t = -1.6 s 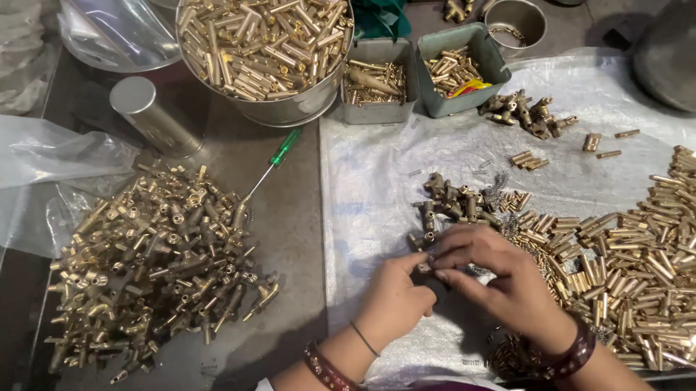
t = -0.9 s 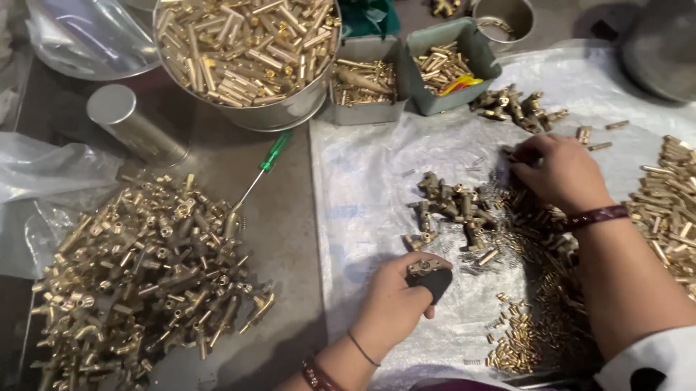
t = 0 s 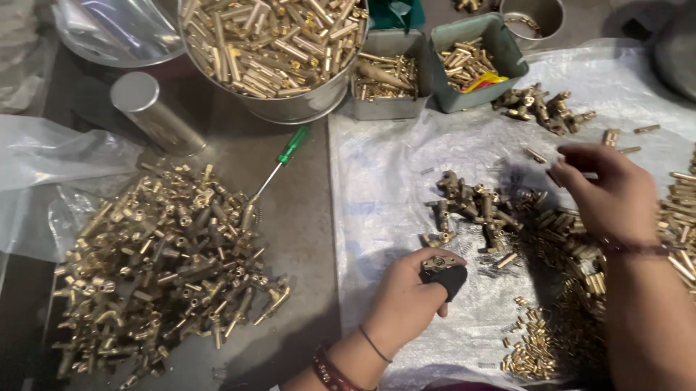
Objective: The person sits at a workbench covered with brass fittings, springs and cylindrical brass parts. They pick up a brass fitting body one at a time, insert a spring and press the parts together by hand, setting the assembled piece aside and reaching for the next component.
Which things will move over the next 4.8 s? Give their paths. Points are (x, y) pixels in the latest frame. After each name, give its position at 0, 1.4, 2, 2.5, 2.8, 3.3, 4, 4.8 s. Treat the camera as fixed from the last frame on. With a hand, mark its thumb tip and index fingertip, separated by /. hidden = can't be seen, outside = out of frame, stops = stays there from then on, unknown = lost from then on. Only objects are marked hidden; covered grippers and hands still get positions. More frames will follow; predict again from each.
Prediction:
brass valve fitting body: (437, 264) (460, 284) (439, 300) (429, 280) (425, 271) (434, 287) (431, 295) hidden
left hand: (455, 281)/(465, 267) (458, 304)/(466, 284) (451, 282)/(466, 293) (439, 252)/(453, 269) (427, 243)/(440, 272) (446, 249)/(457, 280) (440, 252)/(454, 274) (444, 282)/(455, 258)
right hand: (557, 168)/(561, 152) (490, 267)/(482, 252) (503, 266)/(498, 247) (490, 269)/(485, 258) (490, 262)/(481, 252) (493, 254)/(494, 239) (458, 286)/(464, 273) (485, 258)/(478, 240)

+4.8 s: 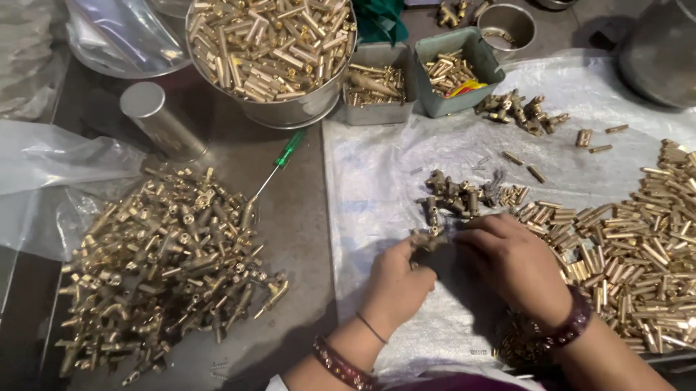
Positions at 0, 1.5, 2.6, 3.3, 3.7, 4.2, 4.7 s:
brass valve fitting body: (431, 241) (438, 267) (430, 299) (415, 275) (415, 282) (414, 290) (413, 297)
left hand: (430, 271)/(439, 248) (446, 285)/(456, 268) (455, 274)/(460, 285) (422, 246)/(435, 262) (421, 243)/(440, 268) (408, 256)/(429, 270) (411, 261)/(425, 272)
right hand: (466, 246)/(459, 229) (533, 178)/(537, 168) (460, 289)/(454, 271) (502, 264)/(501, 248) (482, 265)/(476, 247) (440, 284)/(437, 265) (438, 285)/(441, 274)

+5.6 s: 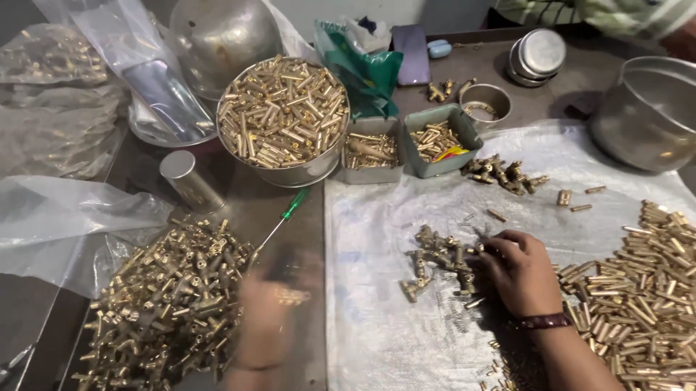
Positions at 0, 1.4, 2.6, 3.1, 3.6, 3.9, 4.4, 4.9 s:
brass valve fitting body: hidden (403, 313) (421, 325) (422, 360) (391, 353) (395, 354) (406, 353) (409, 349)
left hand: (291, 276)/(298, 251) (403, 328)/(419, 307) (414, 349)/(427, 334) (432, 339)/(445, 346) (385, 324)/(403, 336) (389, 322)/(407, 355) (394, 319)/(413, 338) (404, 309)/(421, 333)
right hand: (482, 258)/(485, 244) (418, 315)/(415, 307) (438, 324)/(440, 297) (447, 342)/(447, 305) (479, 336)/(483, 325) (481, 337)/(484, 329) (425, 360)/(422, 345) (442, 307)/(442, 299)

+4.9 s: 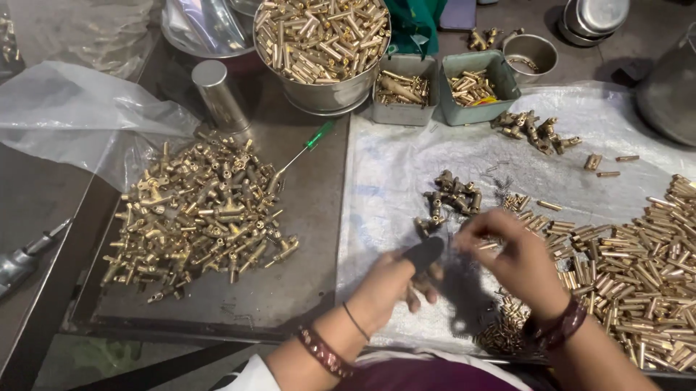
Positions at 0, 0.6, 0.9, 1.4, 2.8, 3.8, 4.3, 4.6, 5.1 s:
brass valve fitting body: hidden (437, 234) (421, 235) (428, 240) (449, 264) (425, 256) (415, 265) (423, 269) hidden
brass valve fitting body: hidden hidden hidden (484, 210) (484, 210) (484, 210) (484, 210) (463, 222) (430, 241)
cylindrical brass spindle: (549, 205) (549, 205) (549, 205) (549, 205) (458, 259) hidden hidden hidden hidden
left hand: (425, 243)/(437, 267) (423, 253)/(431, 224) (422, 250)/(434, 225) (430, 259)/(444, 244) (439, 282)/(457, 273) (436, 234)/(441, 261) (414, 239)/(425, 248) (433, 229)/(442, 256) (446, 264)/(451, 250)
right hand: (462, 246)/(463, 239) (455, 231)/(459, 216) (455, 230)/(450, 220) (520, 190)/(522, 178) (468, 255)/(468, 248) (505, 244)/(505, 232) (438, 255)/(436, 242) (461, 233)/(462, 226) (483, 202)/(488, 196)

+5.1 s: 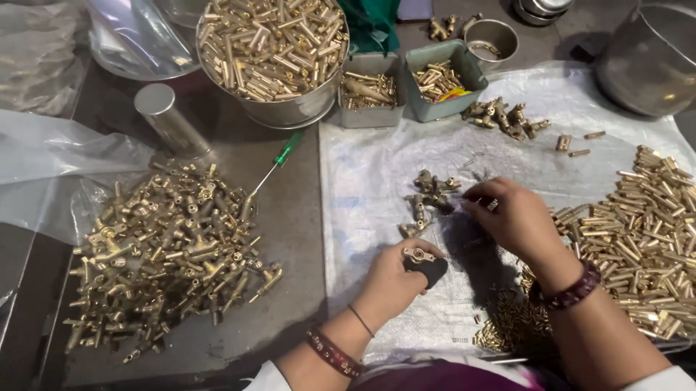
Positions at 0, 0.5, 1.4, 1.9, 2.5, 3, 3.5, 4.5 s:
cylindrical brass spindle: hidden hidden hidden hidden (441, 241) (441, 241) (435, 251) (436, 256)
right hand: (465, 204)/(469, 196) (462, 211)/(469, 199) (555, 199)/(563, 189) (572, 227)/(578, 216) (449, 243)/(442, 231) (450, 249)/(443, 234) (446, 253)/(439, 242) (449, 252)/(440, 239)

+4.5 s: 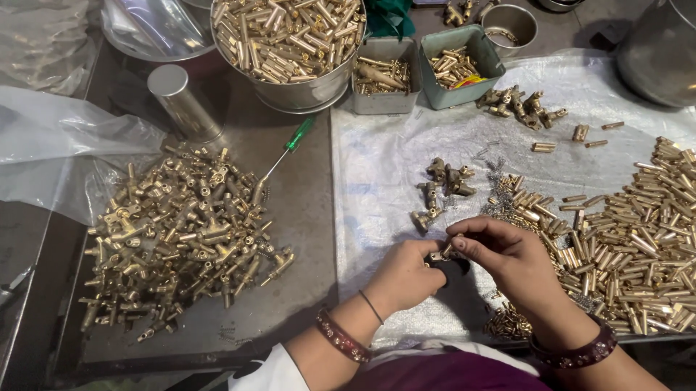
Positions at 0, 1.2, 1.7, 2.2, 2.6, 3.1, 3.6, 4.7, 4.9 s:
brass valve fitting body: (440, 256) (439, 258) (439, 258) (439, 259) (439, 258) (440, 257) (439, 258) (427, 289) (422, 278)
left hand: (440, 275)/(455, 256) (441, 275)/(450, 262) (440, 276)/(444, 269) (443, 276)/(448, 267) (443, 275)/(448, 266) (445, 274)/(447, 264) (442, 274)/(450, 259) (449, 260)/(459, 274) (442, 248)/(452, 267)
right hand: (462, 245)/(453, 232) (460, 245)/(452, 232) (461, 243)/(452, 231) (462, 244)/(452, 231) (461, 243)/(451, 231) (461, 244)/(451, 231) (459, 249)/(454, 233) (460, 270)/(451, 237) (515, 230)/(513, 213)

